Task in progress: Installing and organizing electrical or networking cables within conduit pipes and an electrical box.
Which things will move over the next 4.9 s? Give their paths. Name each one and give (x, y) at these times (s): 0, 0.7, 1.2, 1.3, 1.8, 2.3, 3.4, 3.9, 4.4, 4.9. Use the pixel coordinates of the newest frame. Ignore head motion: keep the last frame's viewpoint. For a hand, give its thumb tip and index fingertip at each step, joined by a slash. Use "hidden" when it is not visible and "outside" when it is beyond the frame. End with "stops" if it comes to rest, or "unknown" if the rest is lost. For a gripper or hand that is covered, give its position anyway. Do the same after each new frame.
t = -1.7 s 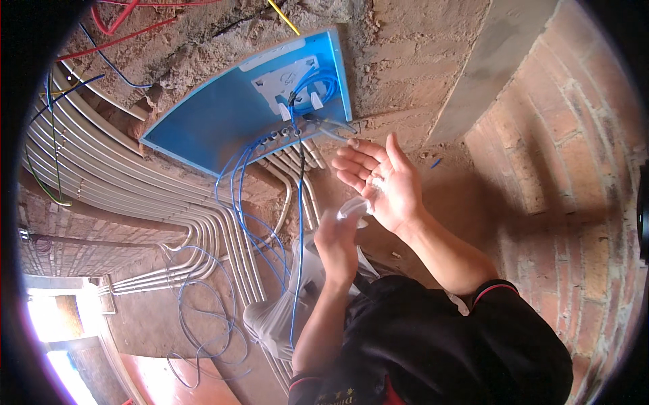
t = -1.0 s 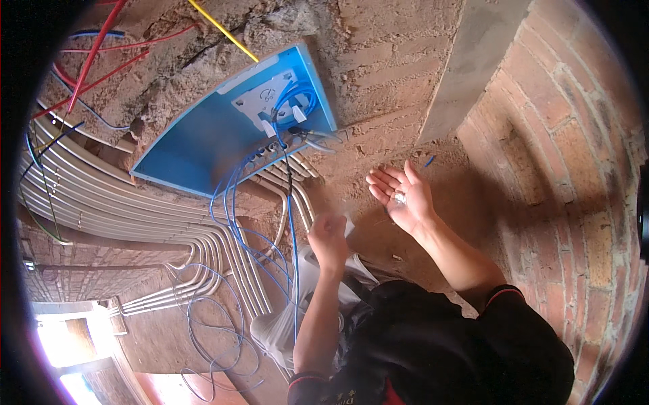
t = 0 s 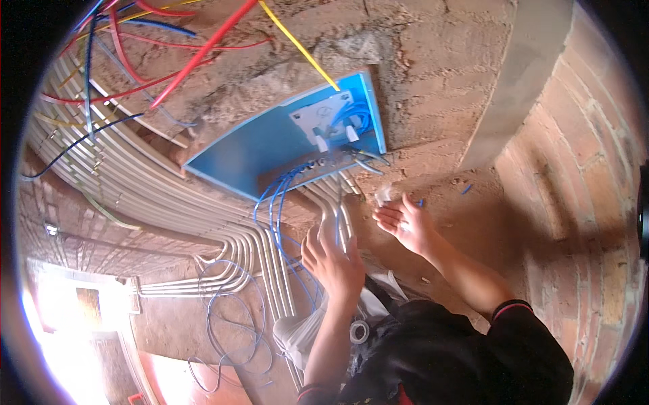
blue network cable: (338, 221) (340, 230) (344, 237) (344, 240) (333, 240) (353, 235) (319, 347) (330, 326) (307, 339) (255, 359)
left hand: (350, 240)/(332, 228) (345, 249)/(355, 255) (357, 261)/(352, 263) (353, 259)/(349, 260) (334, 252)/(343, 256) (368, 268)/(355, 253) outside outside/(320, 404) outside outside
right hand: (408, 192)/(383, 205) (339, 163)/(325, 175) (337, 171)/(335, 183) (341, 179)/(336, 193) (335, 171)/(334, 188) (344, 166)/(346, 182) (327, 213)/(330, 234) (347, 197)/(320, 207) (328, 182)/(324, 190) outside

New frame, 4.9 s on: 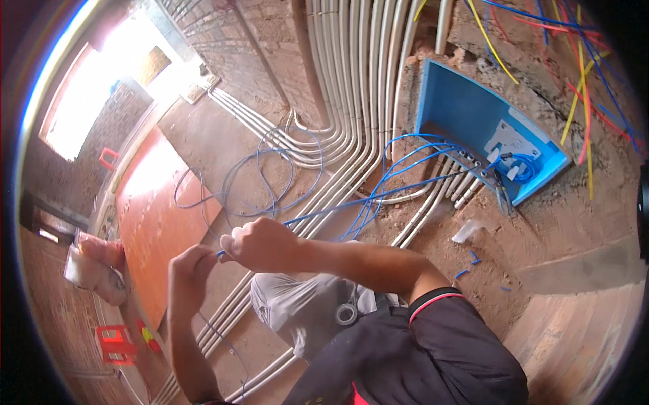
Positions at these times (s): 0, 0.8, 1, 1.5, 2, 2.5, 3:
blue network cable: (304, 218) (219, 288) (240, 259) (246, 169) (110, 281) (113, 351) (148, 323)
left hand: (213, 263)/(210, 262) (172, 315)/(171, 318) (160, 319)/(160, 321) (113, 293)/(115, 304) (102, 317)/(106, 312) (123, 388)/(124, 385) (127, 378)/(128, 379)
right hand: (237, 260)/(244, 250) (271, 275)/(278, 262) (318, 235)/(329, 221) (442, 138)/(456, 142) (139, 262)/(135, 262) (117, 330)/(129, 322) (183, 296)/(186, 290)

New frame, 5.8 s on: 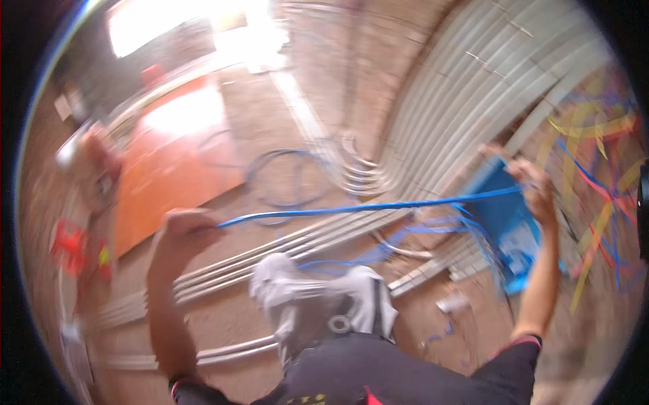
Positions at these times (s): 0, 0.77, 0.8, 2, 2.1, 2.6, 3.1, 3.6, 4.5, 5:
blue network cable: (365, 208) (440, 184) (434, 191) (453, 202) (474, 206) (385, 240) (441, 191) (506, 156) (424, 215) (321, 202)
left hand: (220, 239)/(222, 234) (414, 196)/(406, 190) (380, 216)/(375, 209) (401, 229)/(382, 228) (416, 224)/(398, 223) (219, 288)/(216, 292) (294, 182)/(295, 182) (487, 166)/(470, 169) (349, 248)/(347, 239) (224, 271)/(220, 276)
right hand: (515, 172)/(511, 171) (468, 192)/(470, 175) (474, 194)/(476, 180) (501, 203)/(509, 188) (508, 207)/(521, 187) (509, 207)/(511, 205) (520, 212)/(526, 209) (550, 215)/(540, 214) (523, 210)/(522, 207) (454, 263)/(460, 242)

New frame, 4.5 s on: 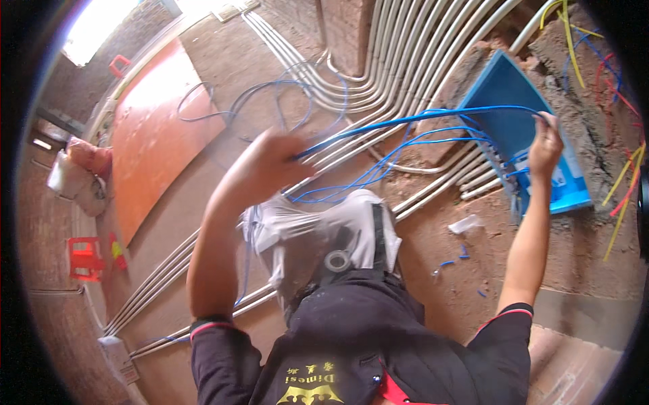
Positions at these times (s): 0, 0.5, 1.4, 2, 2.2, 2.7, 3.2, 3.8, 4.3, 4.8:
blue network cable: (406, 119) (286, 127) (214, 290) (283, 284) (283, 284) (283, 284) (283, 284) (126, 366) (133, 315) (157, 300)
roll of black tape: (338, 261) (338, 261) (240, 297) (165, 319) (121, 300) (93, 280) hidden hidden outside outside
left hand: (312, 174)/(309, 164) (199, 230)/(197, 236) (351, 194)/(344, 187) outside outside (115, 398)/(119, 397) (129, 395)/(137, 397) (137, 382)/(140, 381) (126, 366)/(129, 362) (127, 361)/(132, 358)
right hand: (537, 116)/(535, 113) (457, 179)/(460, 153) (390, 352)/(385, 353) (167, 336)/(170, 328) (123, 315)/(122, 312) (93, 288)/(93, 284) (86, 322)/(85, 322) outside outside outside

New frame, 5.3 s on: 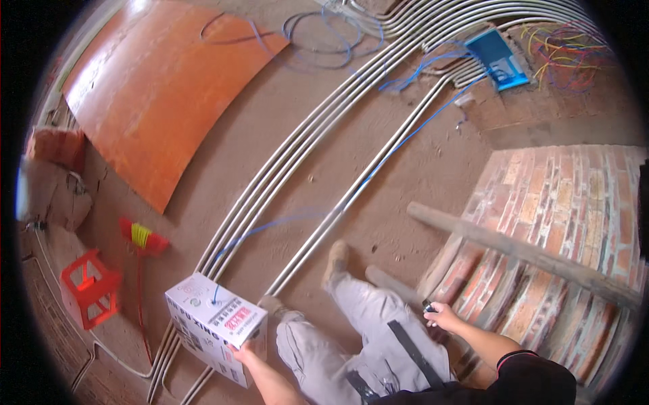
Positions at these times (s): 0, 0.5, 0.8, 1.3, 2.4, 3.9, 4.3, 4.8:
blue network cable: (340, 210) (357, 142) (394, 121) (404, 98) (433, 79) (515, 102) (517, 94) (502, 94)
roll of black tape: (428, 306) (489, 190) (503, 139) (510, 102) hidden (481, 57) stops
white cardboard cable box: (215, 324) (253, 267) (288, 229) (332, 169) (396, 137) (476, 53) stops
left hand: (225, 345)/(230, 337) (255, 298)/(261, 289) (301, 241)/(306, 232) (359, 179)/(359, 176) (425, 171)/(419, 167) (533, 94)/(531, 90) (502, 111)/(499, 109) (515, 97)/(511, 93)
right hand: (426, 318)/(427, 316) (472, 230)/(473, 230) (492, 184)/(494, 185) (507, 140)/(506, 141) (440, 144)/(427, 139) (519, 74)/(513, 79) (513, 68)/(508, 70) (514, 78)/(511, 81)

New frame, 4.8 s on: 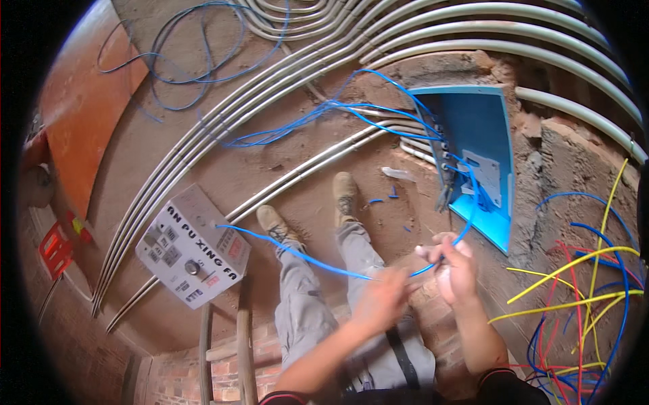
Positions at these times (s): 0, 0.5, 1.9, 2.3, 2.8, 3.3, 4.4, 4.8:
blue network cable: (355, 274) (324, 268) (423, 266) (373, 302) (394, 276) (394, 333) (388, 291) (413, 289)
left hand: (400, 287)/(401, 271) (385, 253)/(377, 263) (384, 273)/(373, 234) (341, 311)/(330, 311) (304, 310)/(301, 306) (475, 326)/(479, 309) (333, 331)/(329, 327) (393, 326)/(391, 313)
right hand: (452, 240)/(439, 239) (375, 271)/(363, 257) (400, 269)/(384, 261) (412, 313)/(407, 308) (488, 232)/(481, 224) (364, 348)/(351, 315) (468, 233)/(464, 230) (466, 245)/(438, 237)

